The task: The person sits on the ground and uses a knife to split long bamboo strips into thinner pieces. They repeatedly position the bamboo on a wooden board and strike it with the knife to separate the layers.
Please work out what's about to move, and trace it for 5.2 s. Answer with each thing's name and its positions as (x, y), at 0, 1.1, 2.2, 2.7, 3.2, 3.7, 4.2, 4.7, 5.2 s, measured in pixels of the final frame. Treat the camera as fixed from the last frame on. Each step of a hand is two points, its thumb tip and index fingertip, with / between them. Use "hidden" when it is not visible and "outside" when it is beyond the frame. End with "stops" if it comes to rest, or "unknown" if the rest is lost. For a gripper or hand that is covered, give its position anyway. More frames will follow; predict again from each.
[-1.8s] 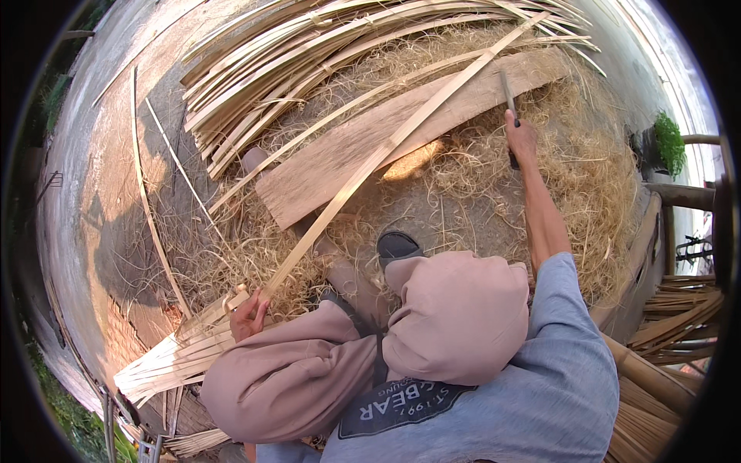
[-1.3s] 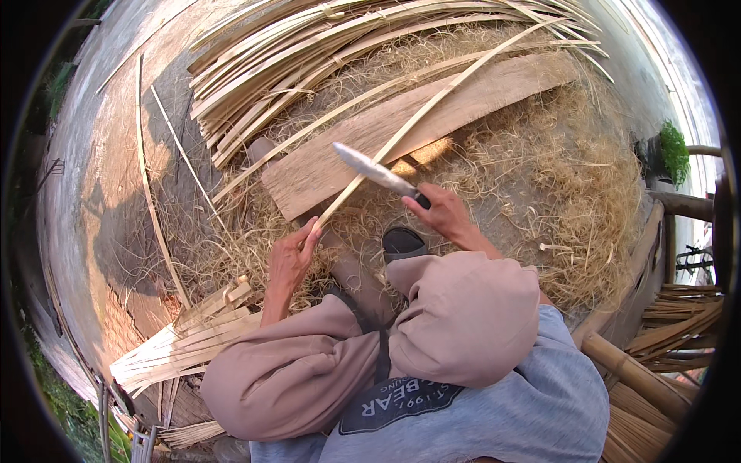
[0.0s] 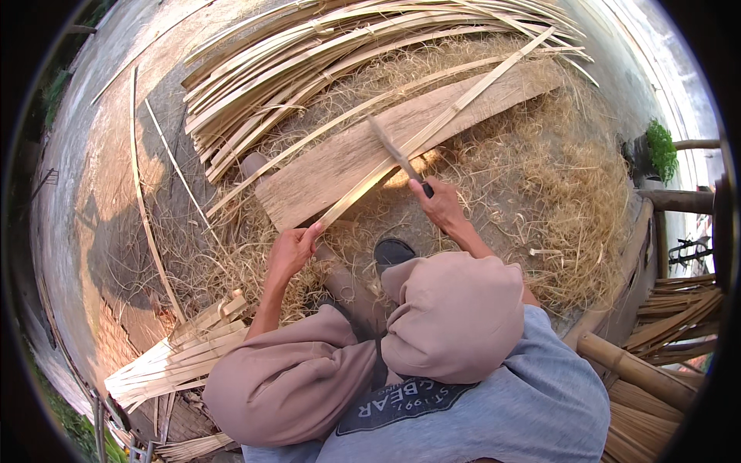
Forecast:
knife with black handle: (402, 160) (378, 200) (447, 131) (402, 172) (391, 174) (373, 196) (411, 139) (370, 199) (452, 122)
long flat bamboo strip: (405, 150) (406, 144) (399, 155) (403, 152) (400, 147) (396, 155) stops
left hand: (320, 224)/(310, 253) (318, 240)/(310, 228) (312, 250)/(294, 267) (296, 268)/(281, 282) (327, 242)/(316, 233) (336, 234)/(326, 215) (328, 232)/(322, 220) (313, 241)/(310, 231) (321, 236)/(316, 227)
right hand: (411, 185)/(426, 198) (400, 221)/(418, 221) (438, 162)/(450, 177) (422, 191)/(442, 194) (410, 193)/(429, 200) (387, 218)/(406, 221) (422, 163)/(440, 174) (387, 220)/(404, 225) (453, 138)/(464, 154)

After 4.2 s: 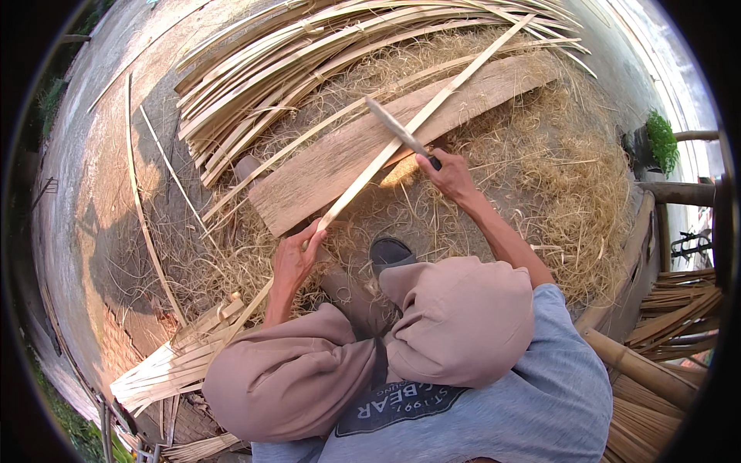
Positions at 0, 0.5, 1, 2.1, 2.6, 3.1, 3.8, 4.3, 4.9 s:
knife with black handle: (406, 137) (365, 198) (448, 118) (391, 162) (399, 162) (391, 184) (388, 164) (456, 110) (379, 195)
left hand: (323, 232)/(318, 220) (308, 242)/(306, 231) (316, 236)/(312, 228) (301, 262)/(292, 272) (289, 278)/(281, 282) (289, 286)/(283, 291) (296, 264)/(285, 275) (334, 222)/(323, 209) (297, 274)/(288, 258)
right hand: (418, 160)/(436, 171) (382, 219)/(401, 224) (449, 135)/(461, 151) (411, 182)/(433, 182) (419, 180)/(442, 188) (419, 187)/(437, 195) (403, 188)/(421, 193) (459, 129)/(474, 145) (401, 204)/(421, 212)

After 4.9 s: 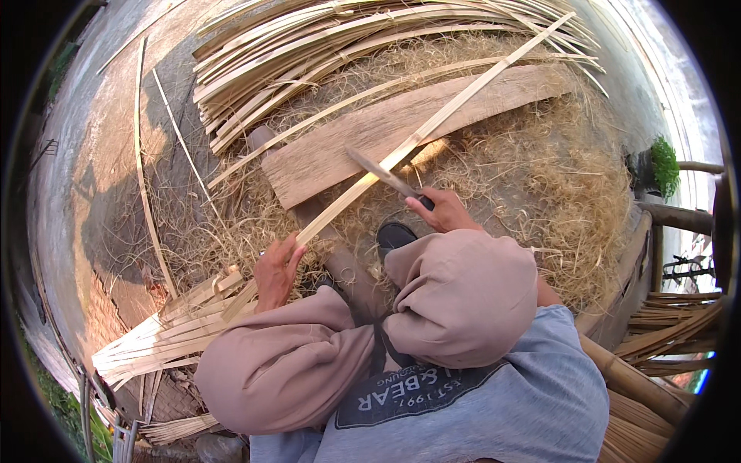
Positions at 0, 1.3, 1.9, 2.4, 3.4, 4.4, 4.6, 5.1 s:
knife with black handle: (393, 181) (449, 137) (408, 181) (379, 181) (338, 219) (363, 211) (353, 220) (344, 205)
long flat bamboo strip: (411, 142) (431, 135) (429, 112) (432, 113) (432, 120) (425, 125) (422, 126) (422, 119)
left hand: (302, 251)/(294, 234) (345, 212)/(339, 202) (366, 106)/(360, 102) (441, 116)/(429, 107) (461, 116)/(444, 97) (448, 127)/(447, 92) (449, 132)/(446, 94) (463, 136)/(439, 87)
right hand: (414, 191)/(432, 202) (457, 159)/(471, 174) (422, 213)/(431, 215) (394, 215)/(392, 223) (366, 251)/(365, 234) (387, 231)/(391, 236) (378, 234)/(386, 237) (367, 238)/(368, 230)

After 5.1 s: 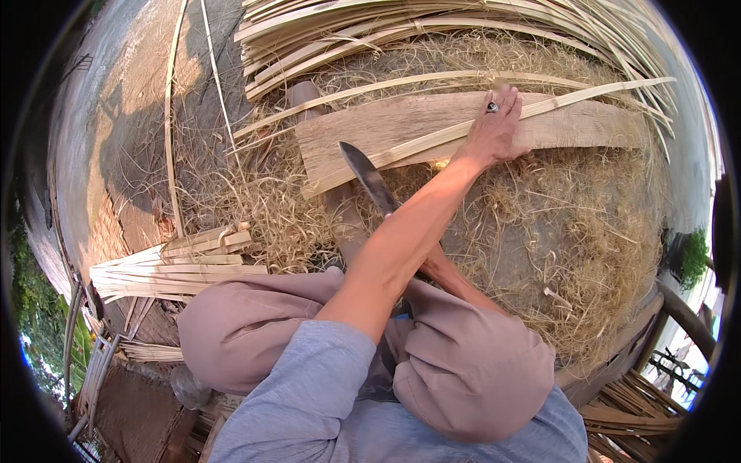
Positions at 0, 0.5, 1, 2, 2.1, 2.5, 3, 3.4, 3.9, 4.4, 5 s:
knife with black handle: (377, 189) (412, 180) (398, 188) (408, 178) (382, 192) (387, 186) (449, 165) (461, 157) (428, 172) (483, 185) (463, 165)
long flat bamboo strip: (486, 122) (500, 116) (503, 120) (499, 119) (501, 118) (502, 120) (510, 121) (508, 120) (506, 122) (512, 121) (506, 136)
left hand: (523, 155)/(516, 96) (508, 148)/(523, 104) (507, 151)/(524, 107) (507, 145)/(522, 102) (507, 149)/(522, 105) (510, 147)/(522, 102) (529, 118)/(523, 107) (530, 119)/(527, 112) (530, 118)/(529, 113) (459, 93)/(437, 86) (384, 186)/(374, 198)
right hand: (392, 231)/(395, 221) (425, 219)/(431, 203) (409, 231)/(414, 218) (405, 211)/(411, 223) (402, 214)/(407, 225) (390, 222)/(390, 222) (432, 222)/(434, 210) (440, 218)/(440, 207) (408, 229)/(404, 223) (469, 206)/(473, 194) (460, 198)/(471, 211)

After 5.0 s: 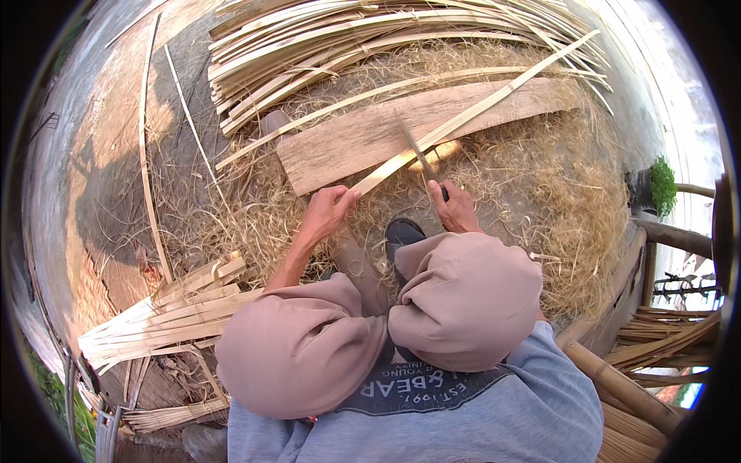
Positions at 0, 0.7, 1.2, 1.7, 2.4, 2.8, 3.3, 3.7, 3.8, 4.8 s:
knife with black handle: (423, 160) (453, 149) (409, 169) (518, 134) (452, 141) (528, 135) (527, 131) (370, 205) (405, 174) (471, 129)
left hand: (359, 194)/(351, 209) (366, 192)/(357, 204) (342, 195)/(334, 212) (303, 223)/(300, 238) (344, 196)/(337, 198) (347, 201)/(344, 189) (352, 200)/(347, 180) (350, 203)/(339, 208) (352, 204)/(340, 210) (314, 220)/(302, 233)
right hand: (428, 188)/(440, 199) (437, 184)/(449, 197) (443, 174)/(455, 187) (505, 147)/(505, 169) (455, 166)/(466, 185) (511, 145)/(514, 168) (514, 143)/(514, 168) (399, 217)/(418, 219) (415, 203)/(432, 211) (478, 149)/(487, 171)

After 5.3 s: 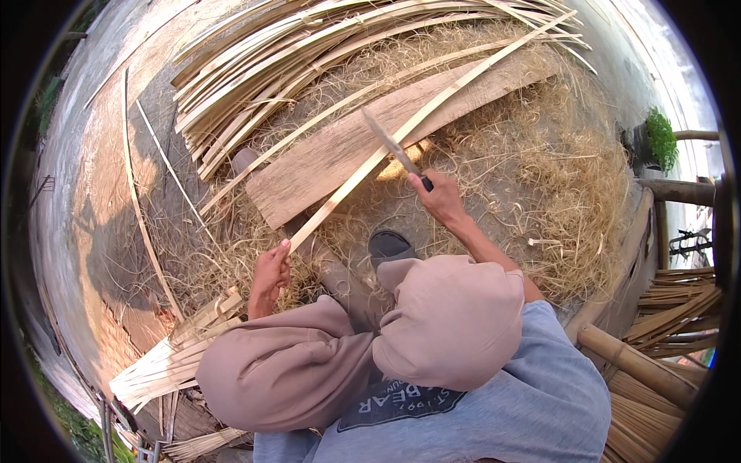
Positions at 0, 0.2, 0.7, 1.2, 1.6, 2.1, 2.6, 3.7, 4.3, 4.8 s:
knife with black handle: (398, 152) (380, 182) (429, 154) (330, 229) (365, 188) (336, 224) (347, 213) (365, 189) (378, 175) (361, 187)
long flat bamboo strip: (411, 124) (405, 127) (422, 115) (425, 116) (424, 112) (419, 117) (422, 111) stops
left hand: (286, 242)/(287, 261) (284, 240)/(282, 259) (281, 200)/(273, 210) (419, 125)/(406, 117) (429, 109)/(426, 109) (433, 110)/(427, 110) (437, 111)/(427, 105) (435, 109)/(428, 107) stops
right hand: (411, 181)/(426, 193) (404, 197)/(421, 203) (434, 185)/(446, 190) (373, 254)/(372, 260) (391, 219)/(390, 224) (366, 253)/(362, 238) (374, 243)/(374, 230) (376, 241)/(377, 232) (386, 228)/(385, 221) (376, 236)/(379, 229)

